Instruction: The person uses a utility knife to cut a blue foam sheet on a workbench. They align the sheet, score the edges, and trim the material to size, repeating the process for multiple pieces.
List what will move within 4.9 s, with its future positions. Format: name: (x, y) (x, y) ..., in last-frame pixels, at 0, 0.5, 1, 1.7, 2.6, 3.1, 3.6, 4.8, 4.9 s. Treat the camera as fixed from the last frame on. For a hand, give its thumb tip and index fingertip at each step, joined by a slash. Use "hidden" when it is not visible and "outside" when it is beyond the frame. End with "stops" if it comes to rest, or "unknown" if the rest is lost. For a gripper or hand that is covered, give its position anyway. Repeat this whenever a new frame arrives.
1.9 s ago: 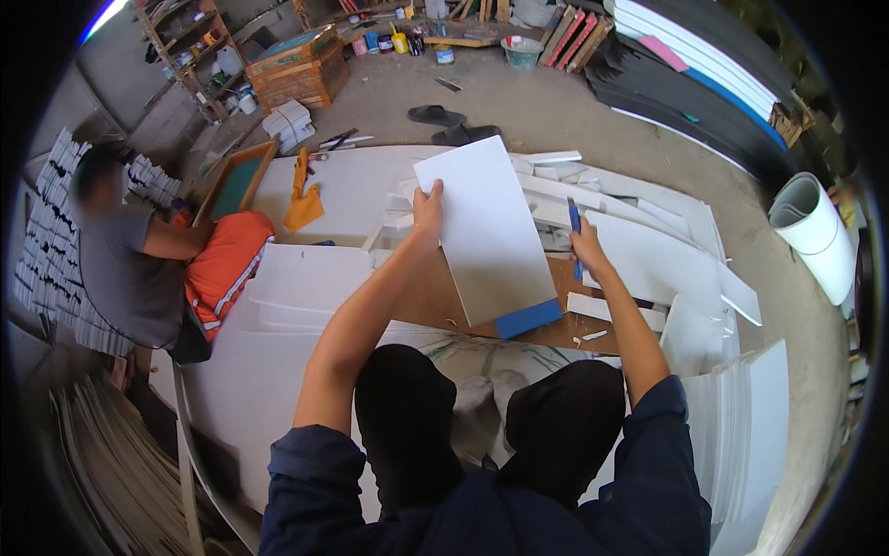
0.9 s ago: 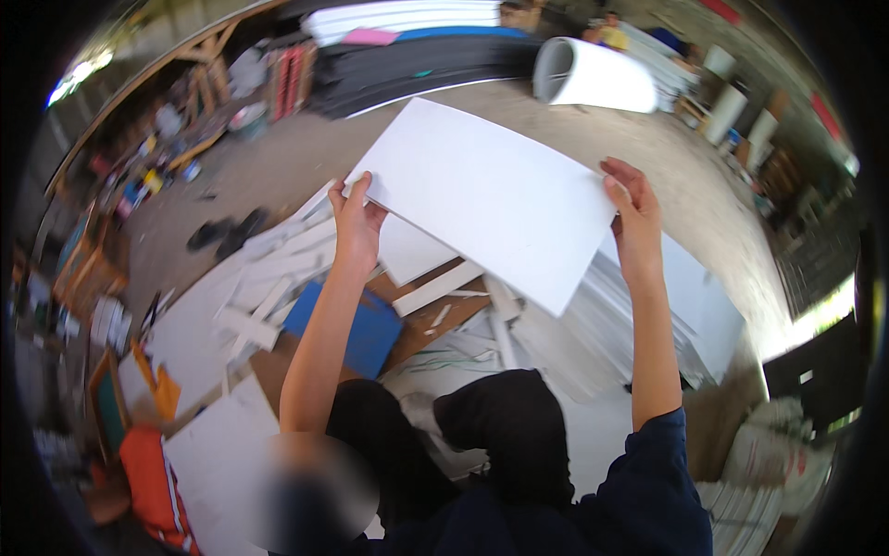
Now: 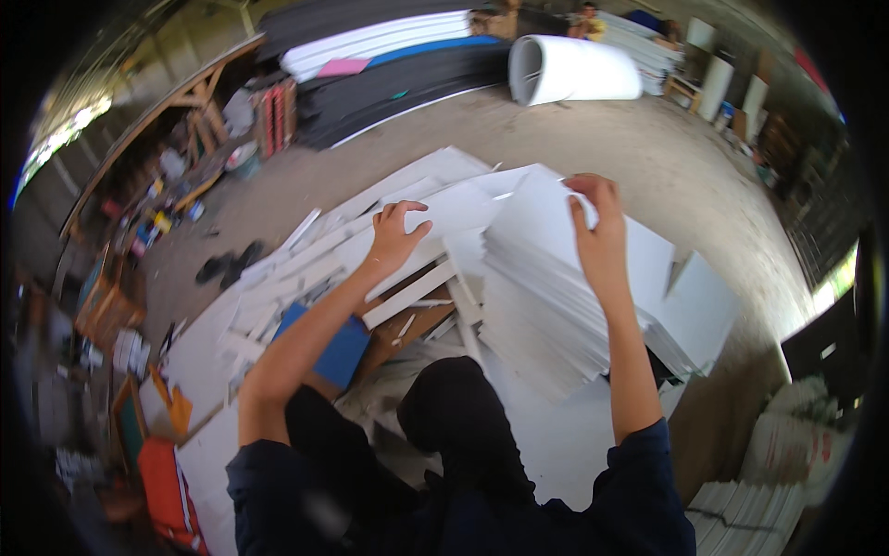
blue rectangular template sheet: (331, 347) (331, 347) (306, 330) (430, 240) (324, 338) (330, 343) (272, 358) stops
blue utility knife: hidden (356, 316) (368, 309) (483, 238) (387, 293) (365, 284) (370, 302) (366, 306) (366, 310)
trimmed white foam panel: (545, 220) (593, 234) stops
long white foam sheet: (451, 215) (451, 215) (451, 215) (428, 242) (335, 343) (341, 310) stops
left hand: (427, 227)/(422, 211) (310, 373)/(305, 374) (318, 347)/(313, 355) (380, 282)/(380, 285) (305, 394)/(287, 391) (308, 396)/(293, 390) (285, 385)/(271, 376) (289, 396)/(276, 387) (287, 397)/(276, 389)
right hand: (572, 203)/(572, 186) (367, 320)/(365, 310) (366, 319)/(375, 307) (467, 243)/(487, 237) (383, 302)/(385, 293) (370, 291)/(366, 278) (367, 310)/(367, 303) (364, 324)/(364, 312) (364, 326)/(364, 315)

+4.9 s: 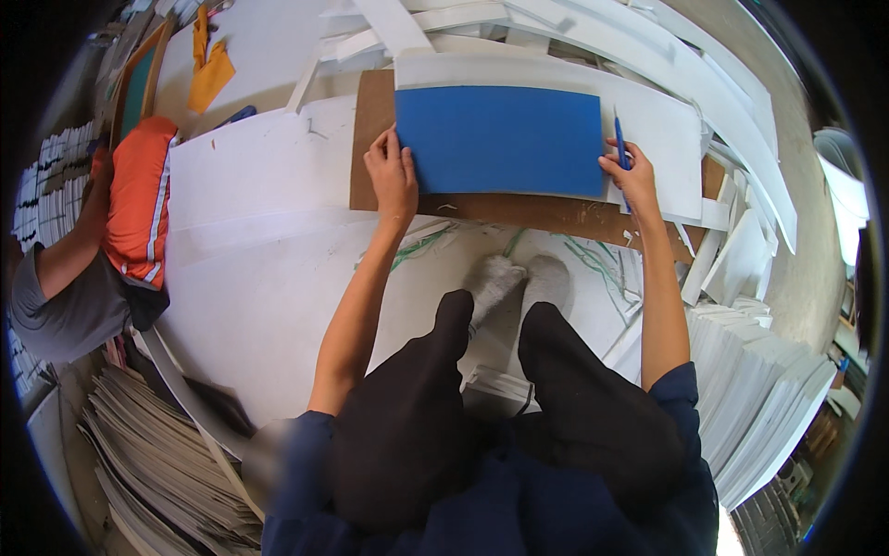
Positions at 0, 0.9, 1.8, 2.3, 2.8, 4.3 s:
blue utility knife: (621, 149) (604, 144) (602, 142) (611, 151) (681, 231) (617, 178)
left hand: (406, 150)/(395, 126) (550, 205)/(549, 137) (575, 200)/(565, 135) (451, 130)/(398, 103) (582, 188)/(593, 163) (571, 155)/(577, 134)
right hand: (601, 161)/(608, 144) (591, 164)/(599, 145) (580, 160)/(601, 142) (587, 165)/(608, 144) (674, 224)/(666, 229) (618, 175)/(603, 178)

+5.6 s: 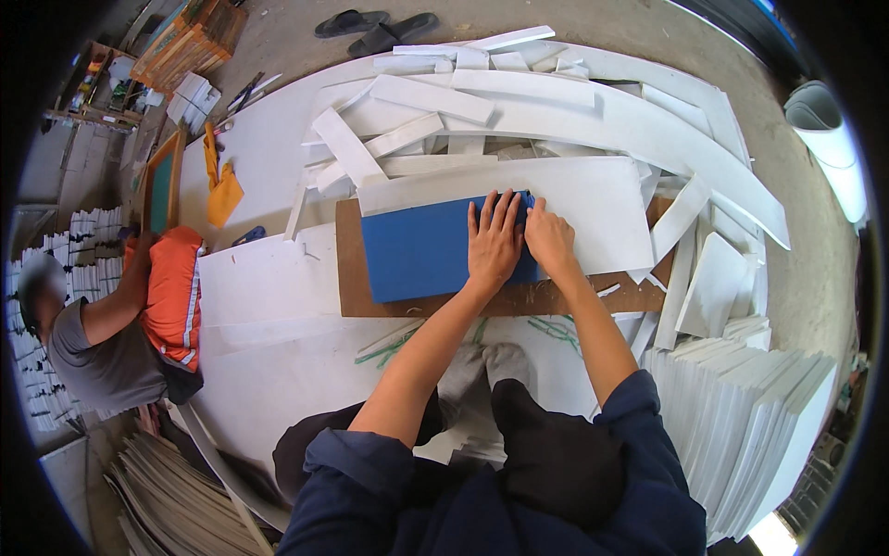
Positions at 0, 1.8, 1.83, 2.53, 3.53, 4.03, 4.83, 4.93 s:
blue utility knife: (529, 204) (545, 298) (546, 296) (548, 253) (530, 203) (552, 317) (550, 179) (546, 180)
left hand: (520, 227)/(516, 196) (521, 226)/(521, 197) (519, 225)/(519, 196) (521, 226)/(521, 195) (519, 229)/(521, 197) (520, 226)/(520, 196) (414, 259)/(359, 240) (414, 265)/(360, 246)
right hand: (530, 213)/(539, 211) (544, 303)/(551, 303) (545, 297)/(553, 297) (531, 219)/(538, 217) (530, 212)/(538, 209) (544, 289)/(546, 286) (541, 171)/(545, 161) (542, 178)/(545, 168)

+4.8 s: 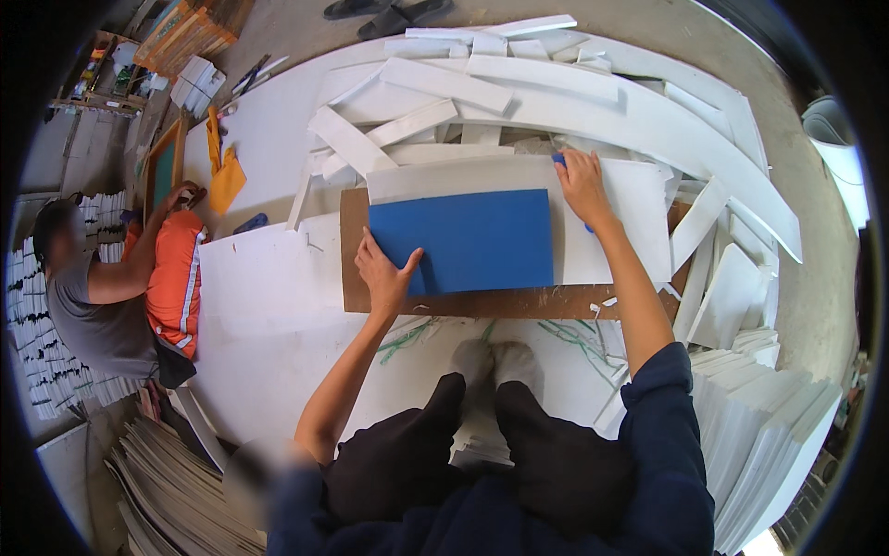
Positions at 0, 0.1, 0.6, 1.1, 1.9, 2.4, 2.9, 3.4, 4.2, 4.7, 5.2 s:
blue rectangular template sheet: (464, 242) (462, 249) (468, 278) (464, 235) (468, 234) (475, 232) (459, 238) stops
blue utility knife: (568, 175) (564, 175) (577, 269) (575, 242) (580, 254) (601, 254) (553, 210) (564, 276) (554, 228) (570, 321) (548, 202)
long white foam sheet: (521, 175) (518, 181) (516, 212) (524, 296) stops
left hand: (421, 252)/(365, 230) (421, 259)/(365, 237) (414, 288)/(376, 267) (408, 247)/(368, 227) (411, 250)/(367, 226) (436, 237)/(406, 194) (537, 195)/(528, 180) (538, 193)/(527, 185) (537, 190)/(525, 187) stops
right hand: (559, 166)/(563, 155) (560, 174)/(564, 163) (558, 265)/(574, 265) (557, 239)/(569, 229) (557, 250)/(572, 245) (596, 235)/(597, 242) (554, 215)/(563, 218) (551, 232)/(556, 236) (552, 204)/(557, 208) (561, 280)/(564, 280) (554, 213)/(557, 214)

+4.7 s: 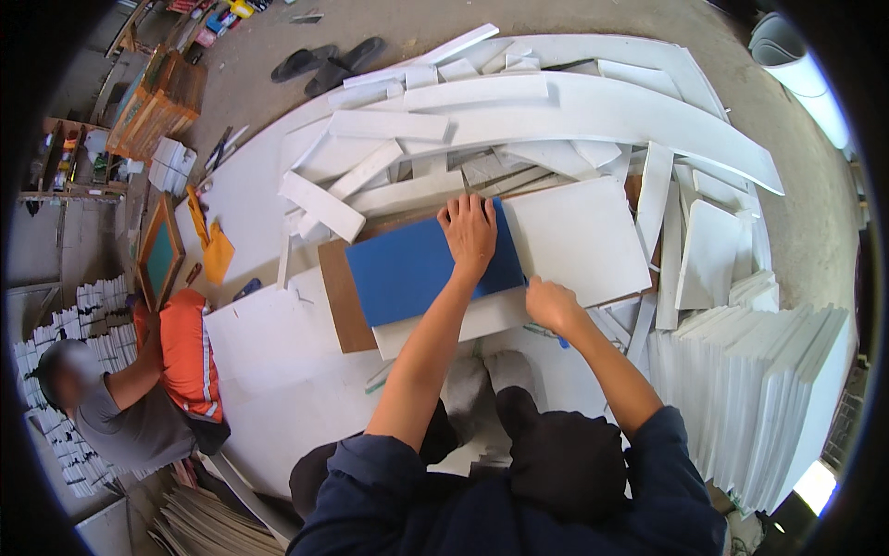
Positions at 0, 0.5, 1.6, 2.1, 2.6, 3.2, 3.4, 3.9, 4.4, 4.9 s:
blue rectangular template sheet: (425, 264) (424, 266) (424, 264) (422, 262) (369, 223) (413, 259) (414, 259) (413, 259) (417, 261) (420, 263)
blue utility knife: (550, 320) (503, 213) (535, 315) (553, 227) (579, 186) (567, 285) (562, 290) (560, 288) (557, 286) (546, 277)
long white foam sheet: (493, 309) (493, 309) (493, 309) (466, 326) (450, 303) (383, 227) (381, 225) (378, 223) (382, 221) (385, 221)
squarish white foam offcut: hidden hidden hidden (580, 244) (476, 170) (504, 176) (507, 172) (510, 169) (511, 169) (522, 166)
left hand: (487, 202)/(477, 205) (484, 200)/(475, 206) (485, 199)/(474, 205) (473, 183)/(469, 189) (455, 159)/(453, 160) (510, 249)/(512, 238) (511, 250)/(515, 237) (517, 249)/(516, 237) (513, 247)/(517, 233) (510, 247)/(521, 227)
right hand: (532, 283)/(536, 282) (510, 223)/(514, 222) (538, 327)/(544, 323) (555, 235)/(558, 227) (573, 206)/(575, 177) (575, 317)/(582, 294) (574, 317)/(581, 300) (567, 315)/(578, 310) (566, 314)/(577, 311) (554, 301)/(565, 299)

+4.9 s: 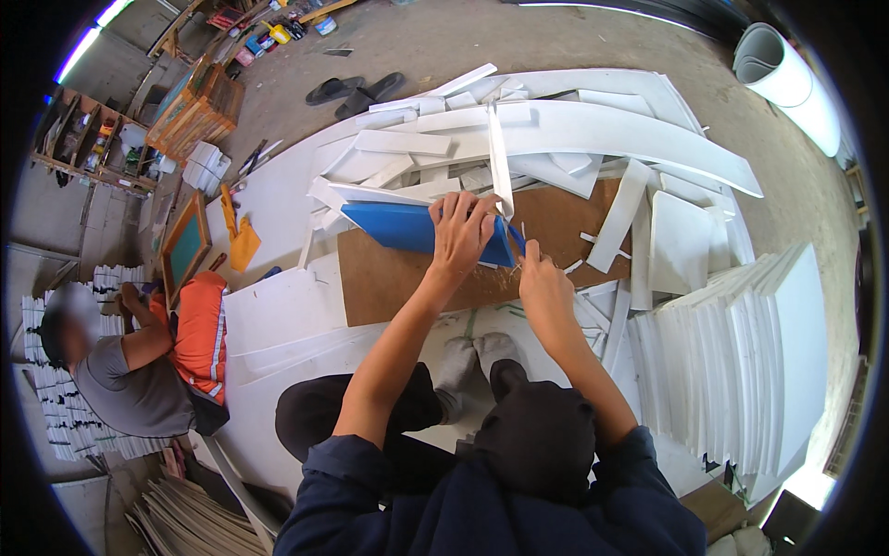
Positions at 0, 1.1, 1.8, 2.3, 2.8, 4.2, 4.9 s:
blue rectangular template sheet: (420, 229) (420, 238) (429, 238) (458, 237) (445, 243) (447, 250) (445, 254)
blue utility knife: (518, 242) (513, 250) (543, 264) (529, 198) (529, 212) stops
long white foam sheet: (396, 196) (395, 206) (395, 205) (387, 206) (429, 206) stops
squarish white foam offcut: (500, 163) (505, 164) (539, 180) (564, 175) stops
left hand: (489, 217)/(496, 201) (494, 220)/(500, 199) (497, 202)/(487, 191) (486, 168)/(477, 158) (373, 205)/(354, 198) (388, 277)/(374, 255) (395, 281)/(376, 256)
right hand: (526, 263)/(535, 261) (526, 270)/(531, 265) (549, 243)/(551, 244) (514, 212)/(537, 184) (504, 223)/(511, 216) (514, 231)/(536, 209) (515, 236)/(537, 212)

